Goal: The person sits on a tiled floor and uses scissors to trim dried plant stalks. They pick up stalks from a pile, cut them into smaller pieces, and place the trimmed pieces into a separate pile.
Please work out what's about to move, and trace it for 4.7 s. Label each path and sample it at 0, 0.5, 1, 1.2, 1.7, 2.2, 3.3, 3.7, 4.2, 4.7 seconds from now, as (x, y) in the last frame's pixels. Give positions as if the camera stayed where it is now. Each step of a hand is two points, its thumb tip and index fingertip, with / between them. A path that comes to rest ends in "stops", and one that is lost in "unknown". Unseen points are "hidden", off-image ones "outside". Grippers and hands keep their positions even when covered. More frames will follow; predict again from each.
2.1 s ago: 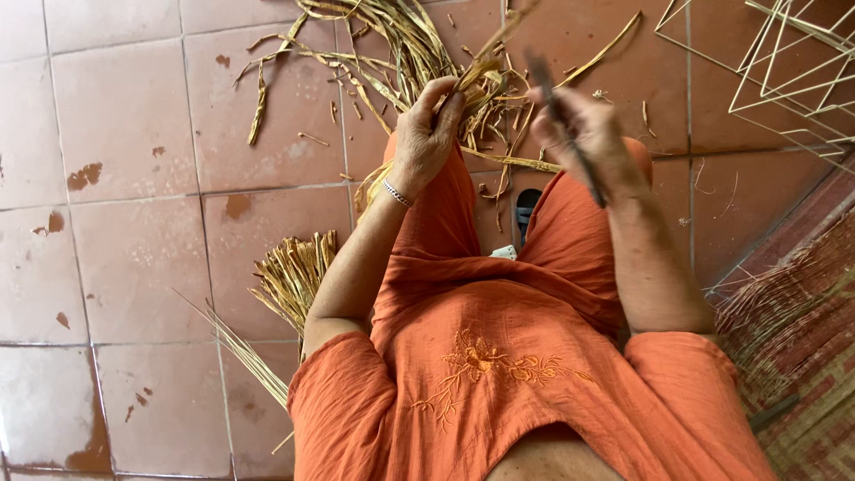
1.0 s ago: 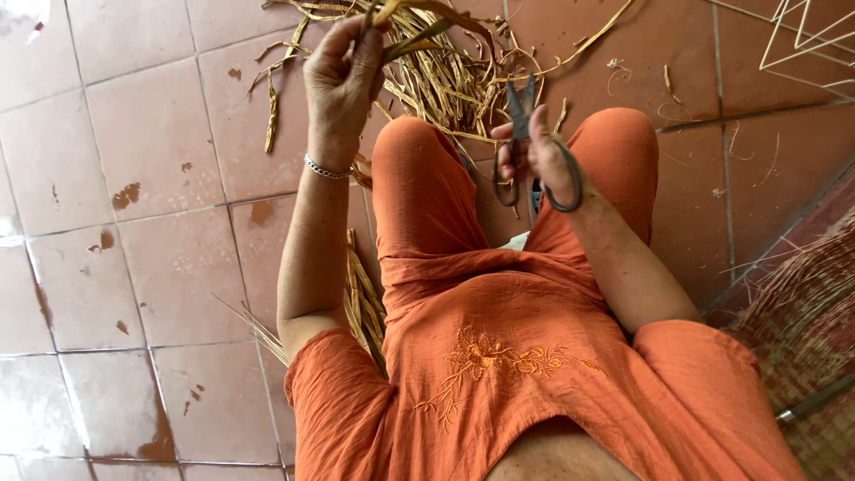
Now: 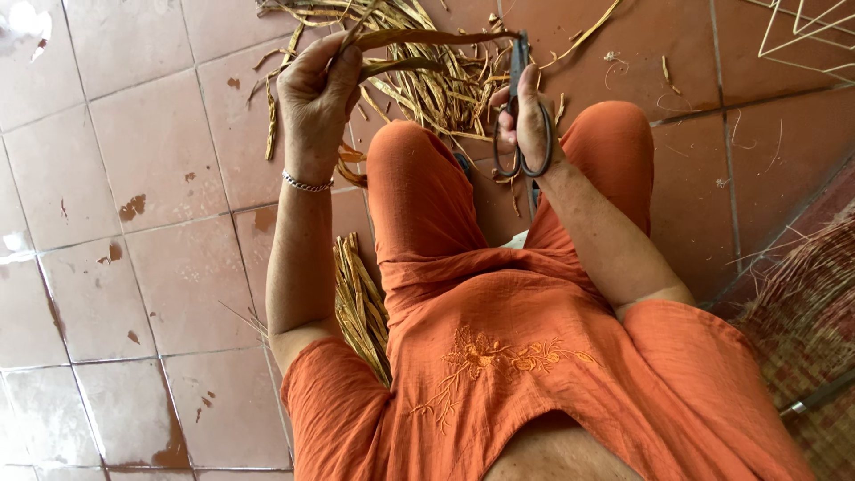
black metal scissors: (521, 112) (533, 94) (541, 99) (513, 123) (498, 106) (556, 76) (502, 114) (504, 123) (525, 153) (496, 153)
small bunch of dried stalks: (381, 51) (367, 66) (342, 37) (337, 29) (345, 39) (316, 48) (438, 67) (440, 75) (377, 64) (375, 74)
left hand: (352, 53)/(356, 36) (334, 66)/(345, 60) (309, 36)/(318, 26) (306, 24)/(316, 13) (311, 37)/(319, 25) (318, 54)/(316, 38) (454, 68)/(458, 52) (448, 77)/(457, 67) (366, 28)/(373, 43) (353, 35)/(361, 60)
right hand: (540, 73)/(497, 106) (558, 55)/(503, 81) (565, 60)/(514, 96) (529, 84)/(483, 121) (515, 65)/(480, 108) (558, 52)/(528, 65) (503, 106)/(480, 122) (504, 112)/(483, 120) (538, 129)/(490, 159) (523, 107)/(470, 155)

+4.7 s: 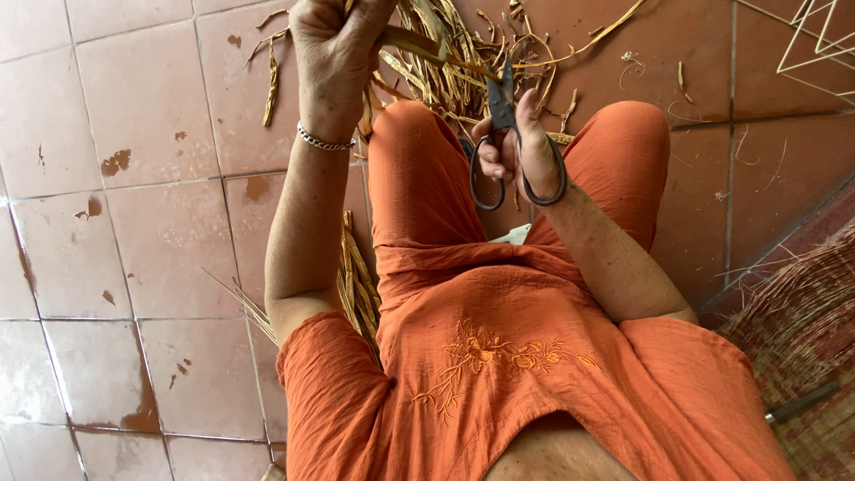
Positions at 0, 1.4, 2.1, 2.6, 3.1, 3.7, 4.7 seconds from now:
black metal scissors: (509, 139) (592, 90) (572, 85) (599, 16) (585, 56) (587, 75) (566, 81)
small bunch of dried stalks: (398, 37) hidden (365, 369) hidden hidden hidden hidden
long single dried stalk: (601, 36) (601, 36) (601, 36) (601, 36) (601, 36) (637, 62) (533, 78)
left hand: outside/(385, 19) (163, 300)/(152, 289) (356, 353)/(383, 344) (389, 178)/(391, 180) (419, 136)/(401, 139) (422, 135)/(423, 132) (394, 98)/(384, 107)
right hand: (543, 93)/(481, 137) (622, 47)/(577, 67) (599, 43)/(556, 68) (569, 11)/(576, 7) (584, 69)/(580, 45) (591, 86)/(583, 73) (549, 85)/(555, 74)

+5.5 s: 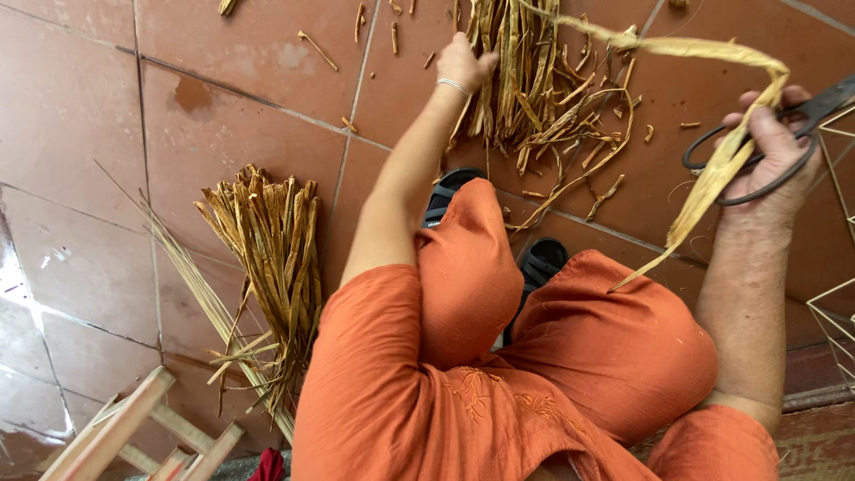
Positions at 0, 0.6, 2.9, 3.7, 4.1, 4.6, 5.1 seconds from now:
black metal scissors: (778, 136) (832, 167) (799, 225) (823, 260) outside (812, 249) (781, 244)
large bunch of dried stalks: (514, 67) (546, 86) (618, 123) (738, 201) (796, 240) (746, 209) (730, 213)
long single dried stalk: (755, 80) (753, 169) hidden hidden hidden hidden hidden
left hand: (494, 57)/(471, 51) outside/(535, 15) outside/(597, 13) (642, 155)/(655, 169) (689, 231)/(716, 182) (680, 140)/(705, 141) (663, 113)/(680, 108)
right hand: (756, 118)/(785, 99) (799, 125)/(840, 70) outside/(827, 174) (770, 209)/(828, 230) (794, 233)/outside (768, 203)/(817, 213) (747, 197)/(797, 214)

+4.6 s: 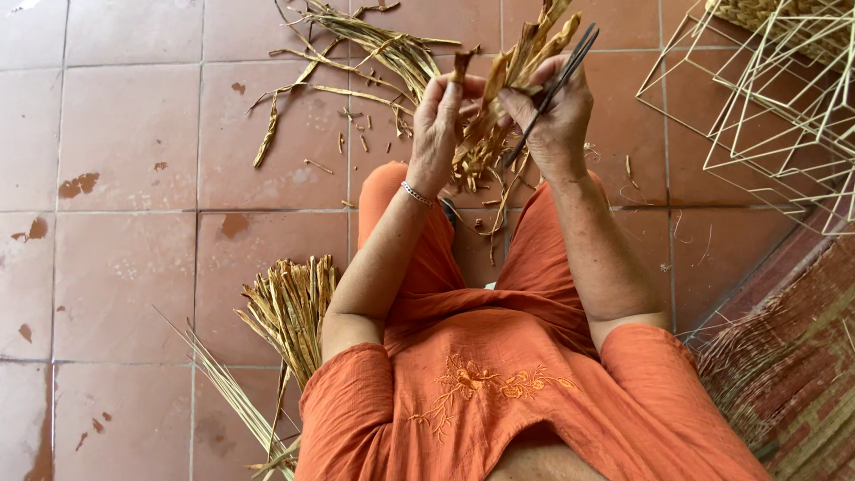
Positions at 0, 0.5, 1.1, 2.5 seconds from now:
black metal scissors: (549, 94) (543, 105) (519, 132) (517, 152)
large bunch of dried stalks: (500, 91) (495, 98) (478, 106) (468, 114)
left hand: (455, 84)/(473, 82) (433, 73)/(444, 69) (468, 96)/(472, 89) (467, 87)/(476, 81)
right hand: (506, 82)/(533, 75) (506, 91)/(530, 83) (485, 123)/(503, 115) (490, 147)/(501, 144)

